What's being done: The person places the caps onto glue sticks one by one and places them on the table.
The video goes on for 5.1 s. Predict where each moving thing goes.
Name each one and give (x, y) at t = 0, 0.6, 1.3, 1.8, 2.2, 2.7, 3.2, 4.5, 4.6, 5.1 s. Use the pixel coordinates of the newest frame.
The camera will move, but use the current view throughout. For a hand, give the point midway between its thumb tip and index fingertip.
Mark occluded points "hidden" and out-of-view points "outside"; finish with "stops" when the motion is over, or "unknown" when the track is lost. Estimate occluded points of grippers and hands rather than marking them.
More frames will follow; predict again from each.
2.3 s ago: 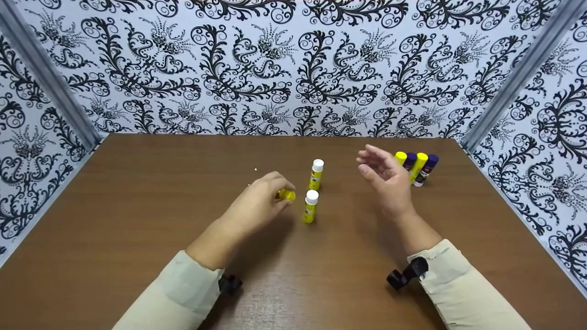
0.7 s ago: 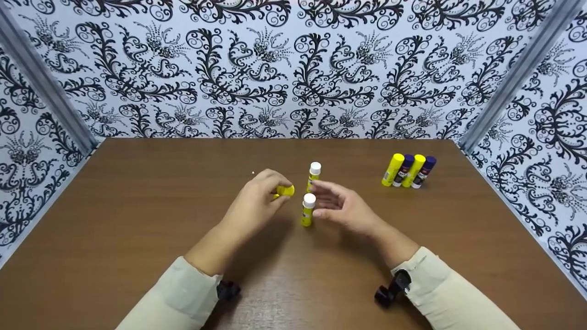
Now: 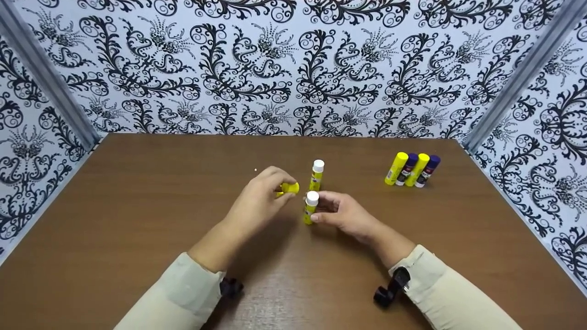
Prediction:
yellow glue stick: (310, 209) (310, 210) (313, 210) (323, 200) (330, 193) (333, 191) (333, 190) (327, 196) stops
yellow glue cap: (292, 188) (291, 187) (292, 186) (291, 179) (293, 178) (294, 176) (296, 179) (303, 184) stops
left hand: (297, 194) (297, 194) (298, 193) (296, 183) (298, 182) (299, 180) (300, 184) (305, 189) stops
right hand: (309, 211) (309, 212) (312, 211) (321, 198) (326, 192) (330, 190) (330, 191) (321, 198) stops

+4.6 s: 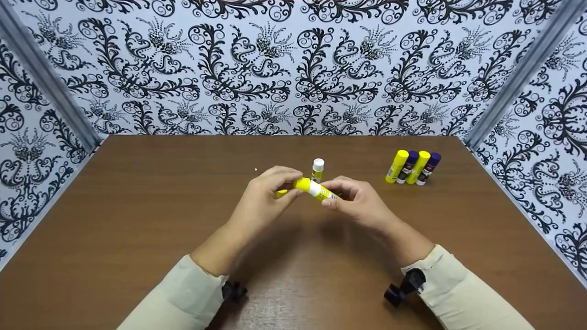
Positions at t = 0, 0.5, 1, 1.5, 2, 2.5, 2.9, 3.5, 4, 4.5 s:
yellow glue stick: (327, 195) (327, 197) (327, 198) (328, 200) (328, 200) (327, 203) (327, 203) (328, 198) (332, 187) (339, 184)
yellow glue cap: (303, 183) (304, 187) (305, 190) (307, 193) (308, 193) (309, 196) (308, 197) (311, 190) (319, 174) (328, 168)
left hand: (305, 188) (307, 191) (307, 193) (308, 196) (310, 197) (310, 199) (310, 200) (313, 192) (325, 178) (319, 173)
right hand: (321, 197) (320, 199) (320, 200) (318, 202) (318, 202) (318, 206) (317, 207) (319, 201) (327, 192) (334, 183)

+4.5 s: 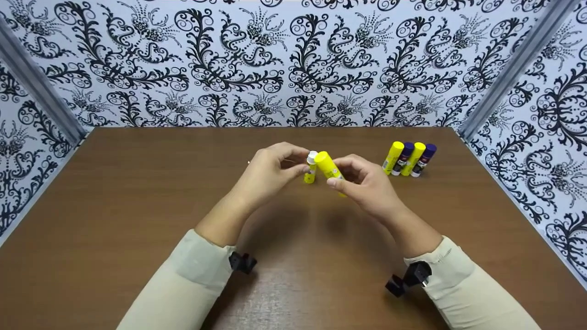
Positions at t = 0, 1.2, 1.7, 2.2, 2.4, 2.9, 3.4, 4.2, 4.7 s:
yellow glue stick: (334, 177) (380, 142) (405, 131) (432, 126) (441, 126) (449, 137) (443, 151) (434, 163) (433, 165)
yellow glue cap: (323, 160) (377, 120) (407, 110) (437, 106) (446, 106) (454, 117) (449, 134) (442, 148) (441, 151)
left hand: (313, 166) (287, 165) (287, 174) (286, 180) (286, 183) (285, 187) (283, 188) stops
right hand: (329, 176) (376, 137) (404, 127) (432, 120) (440, 120) (448, 130) (444, 147) (436, 160) (434, 163)

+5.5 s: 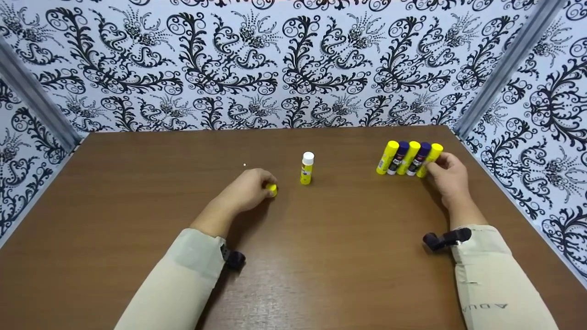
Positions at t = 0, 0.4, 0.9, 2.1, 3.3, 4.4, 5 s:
yellow glue cap: (272, 190) (273, 189) (273, 188) (276, 184) (280, 181) (283, 180) (283, 177)
left hand: (276, 194) (277, 193) (278, 191) (282, 188) (284, 184) stops
right hand: (429, 161) (429, 161) (431, 154) (448, 141) (445, 124) (410, 128) (364, 137)

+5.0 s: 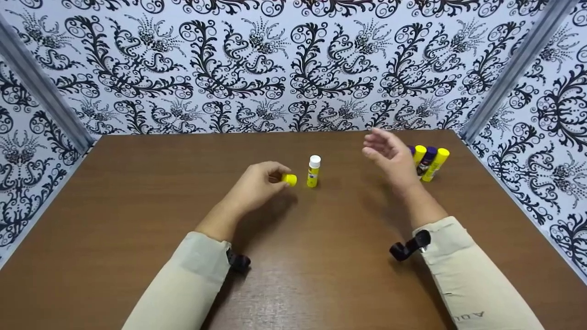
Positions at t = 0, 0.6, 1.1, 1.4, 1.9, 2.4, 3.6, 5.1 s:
yellow glue stick: (313, 172) (313, 172) (313, 172) (313, 172) (313, 172) (312, 172) (319, 171) (336, 177)
right hand: (370, 141) (337, 155) (322, 163) (317, 167) (314, 170) (313, 171) (319, 171) (336, 176)

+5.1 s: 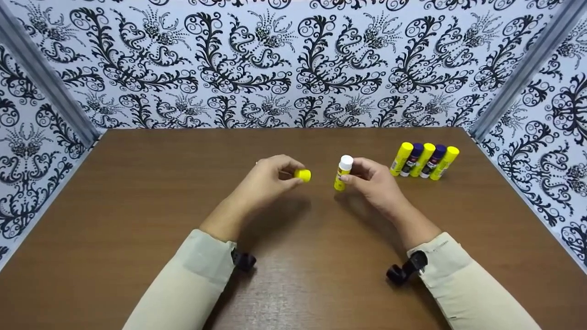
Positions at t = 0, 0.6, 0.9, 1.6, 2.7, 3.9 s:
yellow glue stick: (342, 174) (348, 174) (352, 173) (356, 174) (348, 186) (345, 189)
yellow glue cap: (303, 175) (305, 171) (307, 167) (313, 166) (321, 171) (325, 177)
left hand: (307, 179) (308, 177) (310, 172) (316, 170) (323, 175) (328, 181)
right hand: (343, 173) (350, 174) (353, 173) (355, 173) (343, 184) (337, 192)

